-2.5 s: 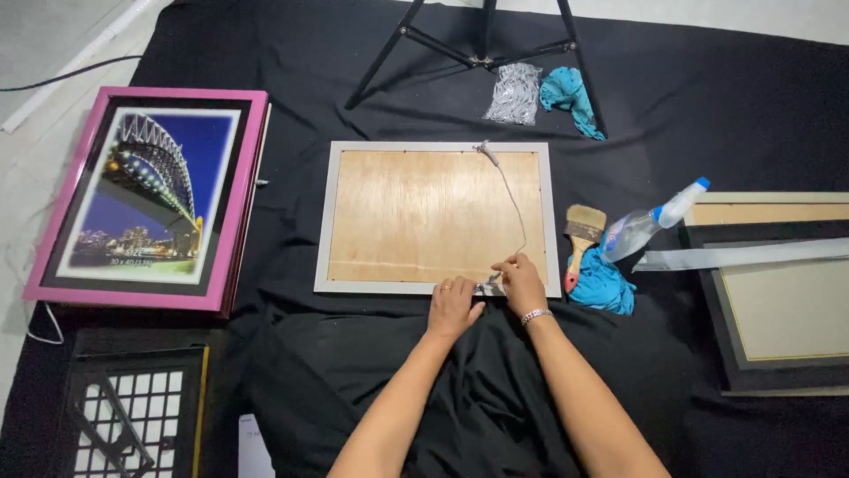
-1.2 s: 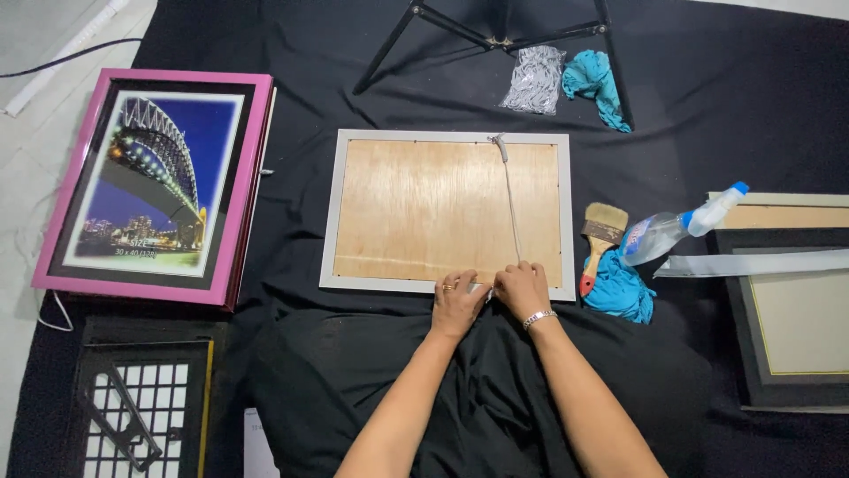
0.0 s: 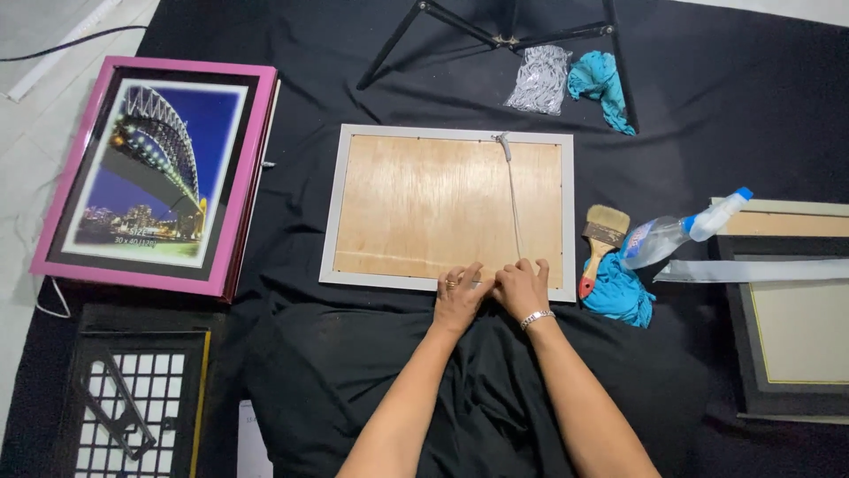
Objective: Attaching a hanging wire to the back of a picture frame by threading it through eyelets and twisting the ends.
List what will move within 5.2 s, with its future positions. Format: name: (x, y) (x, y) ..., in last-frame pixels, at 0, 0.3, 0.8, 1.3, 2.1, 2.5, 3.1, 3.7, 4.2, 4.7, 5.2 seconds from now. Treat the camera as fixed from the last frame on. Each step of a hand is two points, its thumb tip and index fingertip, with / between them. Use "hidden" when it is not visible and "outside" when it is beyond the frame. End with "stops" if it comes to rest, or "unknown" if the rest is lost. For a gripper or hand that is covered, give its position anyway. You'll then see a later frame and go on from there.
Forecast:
left hand: (486, 285)/(490, 282) (489, 282)/(488, 281) (490, 290)/(487, 282) (496, 292)/(490, 283) (494, 288)/(493, 282) (494, 284)/(494, 281) (489, 286)/(489, 283) (493, 285)/(493, 281) (491, 284)/(489, 281) (497, 270)/(498, 268) (490, 283)/(487, 281)
right hand: (496, 286)/(498, 286) (498, 286)/(502, 286) (512, 281)/(510, 278) (520, 280)/(518, 271) (510, 279)/(507, 275) stops

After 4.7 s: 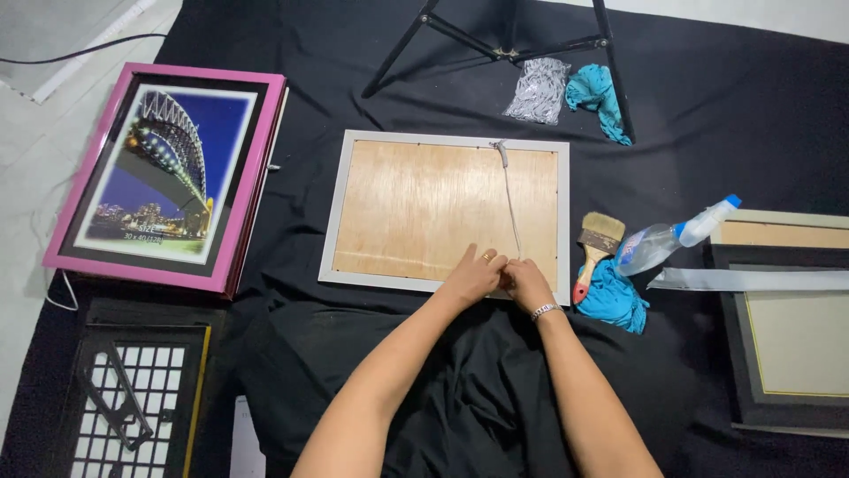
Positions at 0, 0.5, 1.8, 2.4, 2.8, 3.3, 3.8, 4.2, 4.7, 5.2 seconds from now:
left hand: (494, 275)/(495, 273) (488, 288)/(484, 286) (497, 275)/(485, 284) (503, 298)/(487, 287) (493, 292)/(486, 288) (490, 283)/(483, 286) (492, 277)/(484, 274) (501, 291)/(490, 285) (499, 291)/(490, 286) (492, 275)/(490, 270)

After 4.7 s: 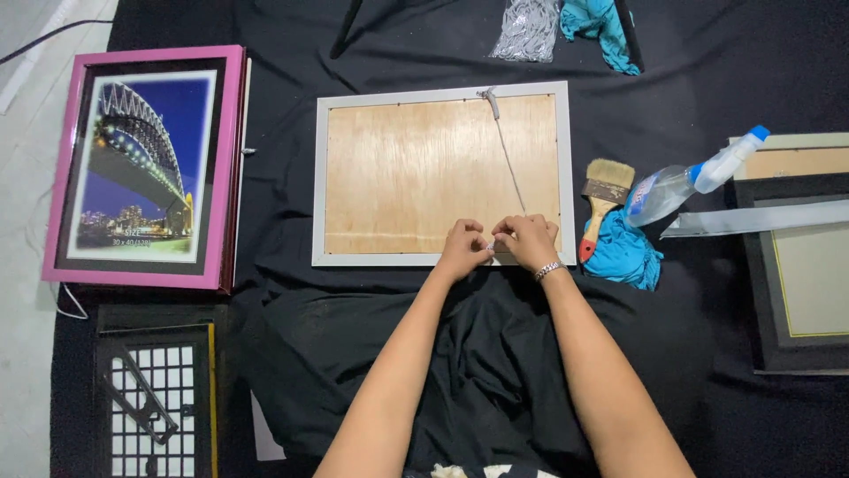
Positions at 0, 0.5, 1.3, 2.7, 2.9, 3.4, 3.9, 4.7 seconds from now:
left hand: (495, 255)/(485, 250) (486, 238)/(485, 233) (490, 255)/(482, 252) (488, 256)/(483, 255) (483, 252)/(479, 253) (484, 231)/(478, 234) (463, 235)/(463, 228) (487, 253)/(481, 255)
right hand: (497, 236)/(497, 234) (492, 253)/(497, 248) (497, 247)/(499, 239) stops

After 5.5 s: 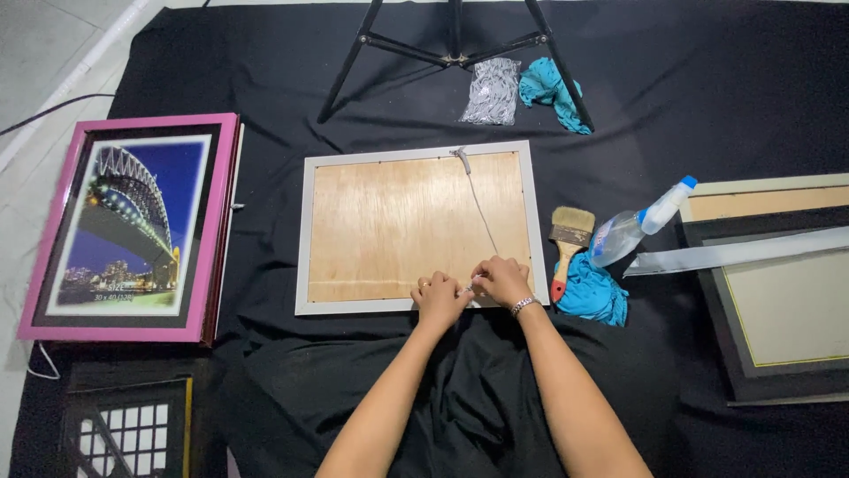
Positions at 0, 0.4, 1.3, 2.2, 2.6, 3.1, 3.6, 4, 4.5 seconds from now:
left hand: (470, 296)/(458, 296) (458, 275)/(462, 282) (472, 294)/(462, 290) (436, 252)/(425, 246) (474, 293)/(465, 292) (477, 291)/(468, 294) (463, 288)/(460, 290) (459, 283)/(457, 282) (456, 264)/(448, 250)

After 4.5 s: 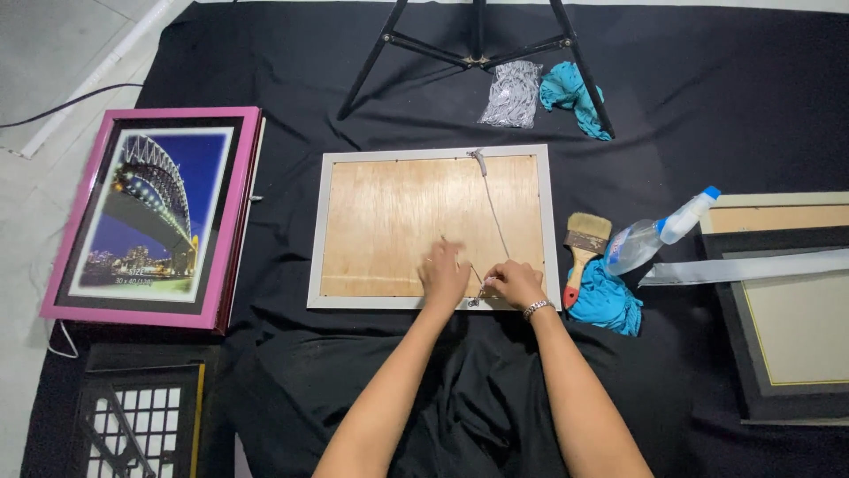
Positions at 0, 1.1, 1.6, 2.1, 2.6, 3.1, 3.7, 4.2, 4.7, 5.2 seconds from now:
left hand: (467, 264)/(459, 250) (469, 284)/(472, 288) (434, 239)/(436, 241) (492, 297)/(483, 290) (485, 291)/(484, 287) (477, 284)/(477, 288) (416, 232)/(424, 233) (492, 294)/(484, 293) (491, 290)/(486, 288) (476, 287)/(477, 287)

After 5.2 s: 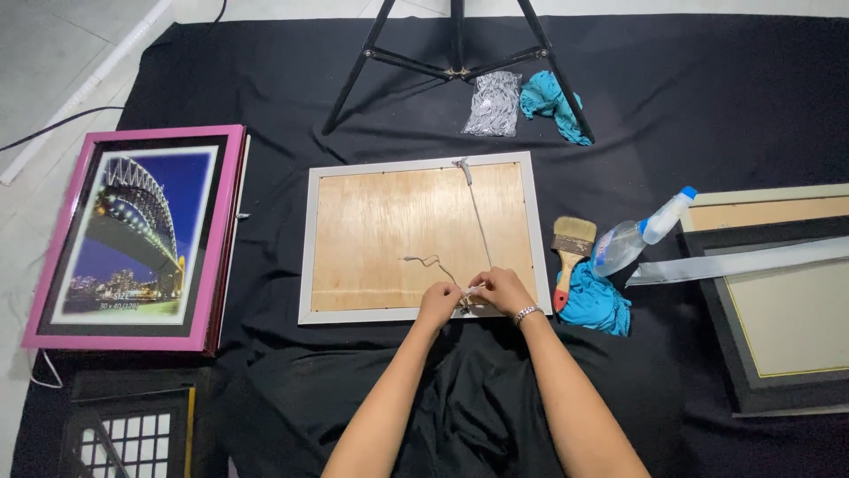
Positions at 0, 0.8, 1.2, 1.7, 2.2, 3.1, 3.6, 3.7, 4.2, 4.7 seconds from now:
left hand: (464, 294)/(464, 294) (418, 256)/(398, 242) (475, 296)/(470, 297) (473, 296)/(471, 294) (457, 286)/(458, 291) (485, 301)/(473, 303) (476, 299)/(473, 296) (471, 297)/(470, 294) (444, 274)/(447, 282) (445, 267)/(437, 255)

